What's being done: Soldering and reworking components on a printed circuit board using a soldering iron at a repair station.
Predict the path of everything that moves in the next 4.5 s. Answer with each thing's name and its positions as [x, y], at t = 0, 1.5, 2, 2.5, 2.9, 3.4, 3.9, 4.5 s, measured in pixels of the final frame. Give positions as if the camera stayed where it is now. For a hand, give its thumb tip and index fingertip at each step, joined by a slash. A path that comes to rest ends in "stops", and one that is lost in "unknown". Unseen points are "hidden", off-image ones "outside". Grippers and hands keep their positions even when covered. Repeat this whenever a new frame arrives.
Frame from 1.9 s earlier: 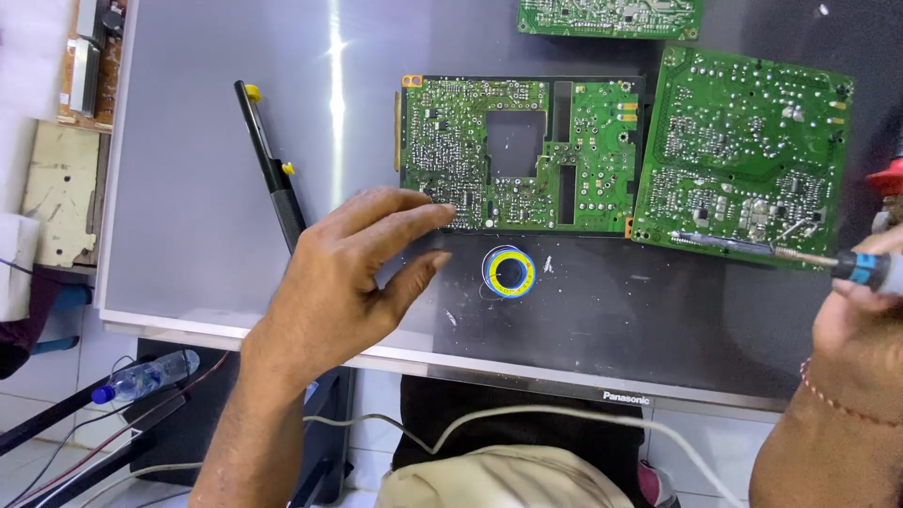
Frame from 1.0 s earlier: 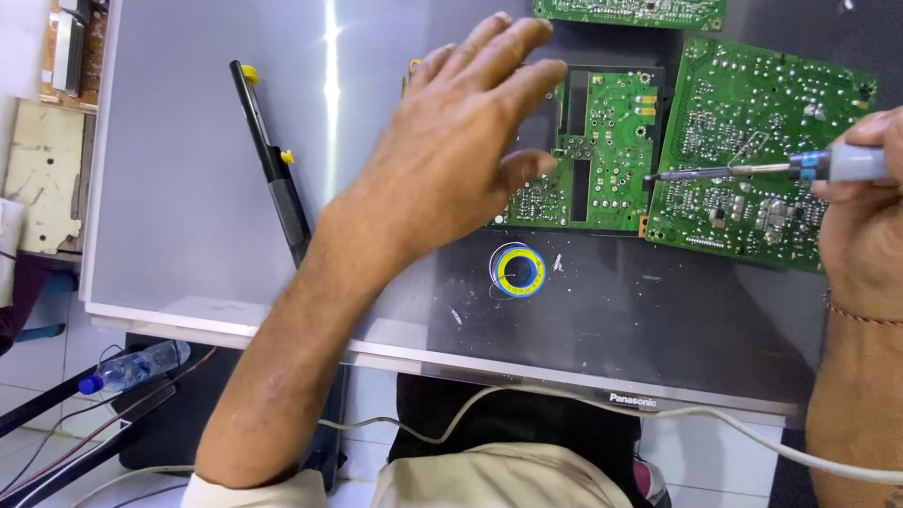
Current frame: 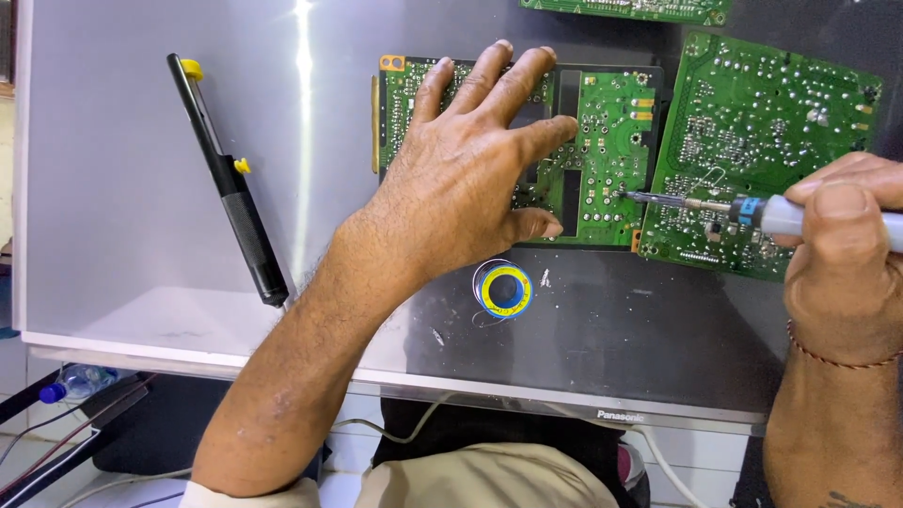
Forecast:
grey soldering iron with blue collar: [751, 212] [726, 202] [788, 212] [748, 212] [734, 211] [753, 207] [737, 211] [733, 217]
green circuit board with rectangular cutouts: [518, 152] [501, 164] [487, 166] [483, 162] stops
left hand: [550, 233]/[571, 123] [550, 240]/[565, 130] [535, 241]/[555, 124] [531, 241]/[549, 128] stops
right hand: [835, 189]/[813, 206] [765, 157]/[798, 200] [865, 182]/[843, 208] [814, 180]/[817, 202] [791, 182]/[815, 206] [813, 179]/[810, 206] [795, 177]/[811, 209] [791, 185]/[809, 211]

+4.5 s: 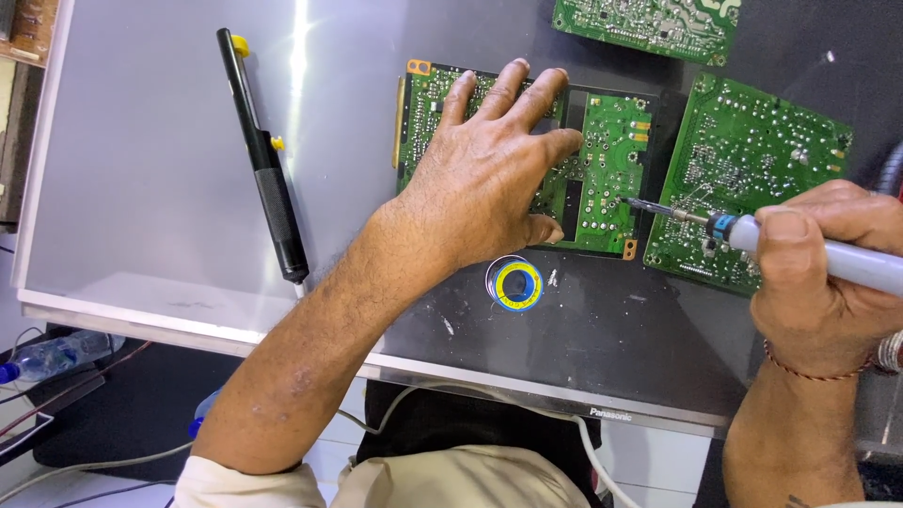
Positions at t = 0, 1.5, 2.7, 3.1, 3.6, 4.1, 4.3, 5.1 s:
grey soldering iron with blue collar: [734, 230] [739, 224] [750, 219] [733, 227] [719, 243] [712, 268] [718, 265] [757, 257]
right hand: [787, 205]/[800, 229] [795, 205]/[807, 225] [812, 200]/[806, 222] [789, 209]/[803, 230] [750, 238]/[754, 236] [721, 268]/[731, 265] [740, 255]/[744, 256] [798, 263]/[807, 261]

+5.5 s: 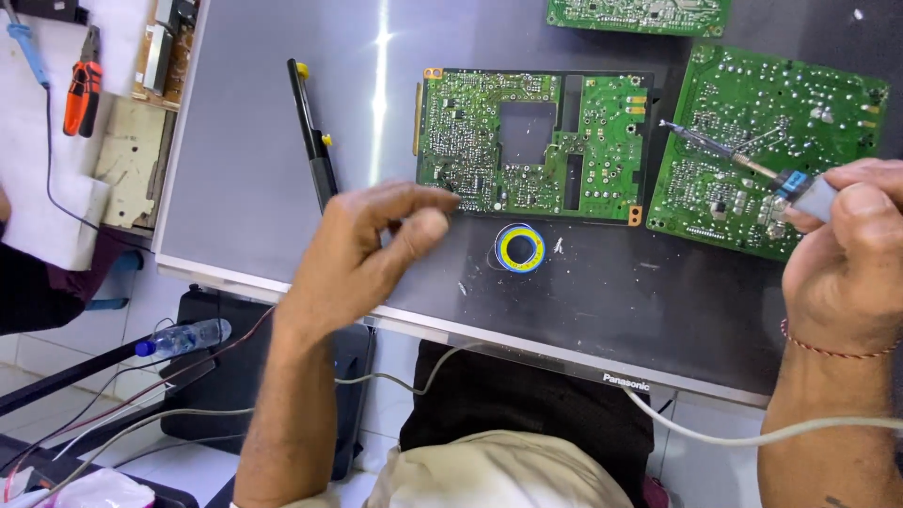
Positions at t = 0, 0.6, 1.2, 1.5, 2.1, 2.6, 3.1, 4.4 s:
grey soldering iron with blue collar: [804, 192] [795, 188] [801, 198] [785, 221] [774, 241] [760, 236] stops
blue and yellow solder wire spool: [521, 248] [540, 256] [502, 222] [495, 204] stops
left hand: [450, 223]/[465, 201] [548, 237]/[557, 237] [575, 127]/[578, 140] [560, 137]/[566, 155] [579, 160]/[563, 175] [566, 169]/[569, 183] [566, 172]/[569, 183] [560, 176]/[569, 185]
right hand: [854, 200]/[836, 198] [844, 195]/[829, 187] [841, 209]/[828, 197] [827, 230]/[819, 216] [816, 248]/[824, 237] [800, 246]/[812, 233] [788, 243]/[800, 235] [790, 246]/[804, 236]

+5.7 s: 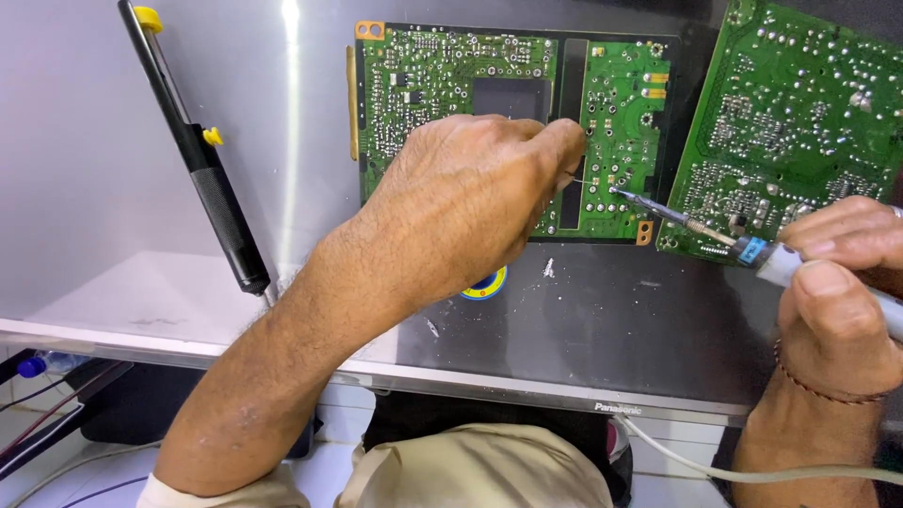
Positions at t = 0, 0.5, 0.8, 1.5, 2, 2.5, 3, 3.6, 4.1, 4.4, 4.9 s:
grey soldering iron with blue collar: [768, 258] [781, 260] [750, 261] [746, 261] [743, 260] [744, 261] [744, 261] [745, 259] [746, 258] [752, 259] [760, 256]
left hand: [514, 183]/[542, 177] [533, 187]/[535, 198] [545, 184]/[541, 195] [546, 185]/[543, 200] [536, 190]/[544, 201] [535, 189]/[546, 201] [537, 187]/[553, 194] [551, 172]/[547, 153] [560, 162]/[545, 149] [566, 165]/[541, 167] [565, 165]/[537, 170]
right hand: [812, 278]/[825, 263] [822, 281]/[831, 262] [795, 277]/[810, 266] [787, 276]/[802, 267] [785, 277]/[798, 268] [787, 276]/[802, 270] [785, 275]/[803, 271] [787, 273]/[804, 266] [790, 276]/[807, 265] [795, 278]/[815, 266] [801, 280]/[815, 264]

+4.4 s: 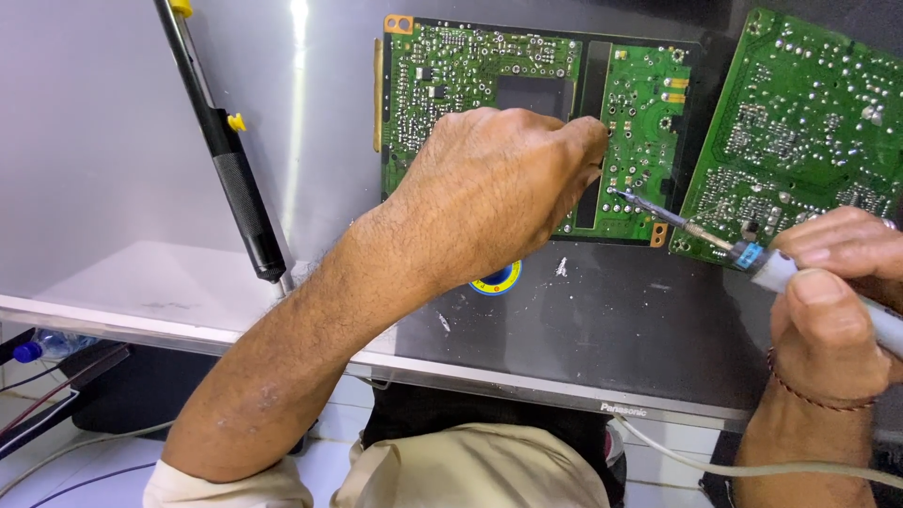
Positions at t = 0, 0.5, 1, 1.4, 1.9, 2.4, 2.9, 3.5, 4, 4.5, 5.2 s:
left hand: [587, 163]/[562, 164] [585, 163]/[557, 167] [562, 170]/[559, 174] [537, 176]/[559, 176] [550, 176]/[562, 172] [582, 175]/[568, 170] [570, 177]/[570, 174] [573, 176]/[569, 172] [568, 176]/[571, 175] [589, 171]/[572, 177] [592, 173]/[571, 184]

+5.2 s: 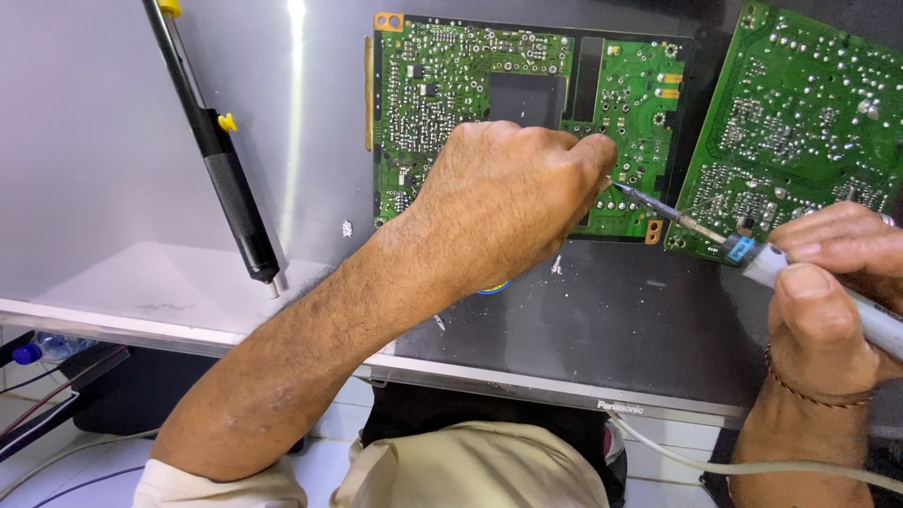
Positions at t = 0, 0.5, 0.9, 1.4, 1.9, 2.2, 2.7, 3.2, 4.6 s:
left hand: [585, 171]/[564, 182] [584, 153]/[568, 139] [563, 163]/[571, 147] [576, 156]/[571, 149] [542, 164]/[568, 165] [540, 166]/[564, 173] [535, 173]/[569, 174] [531, 172]/[567, 175] [600, 135]/[574, 122]
right hand: [796, 274]/[816, 268] [809, 279]/[824, 270] [803, 275]/[818, 266] [796, 264]/[811, 257] stops

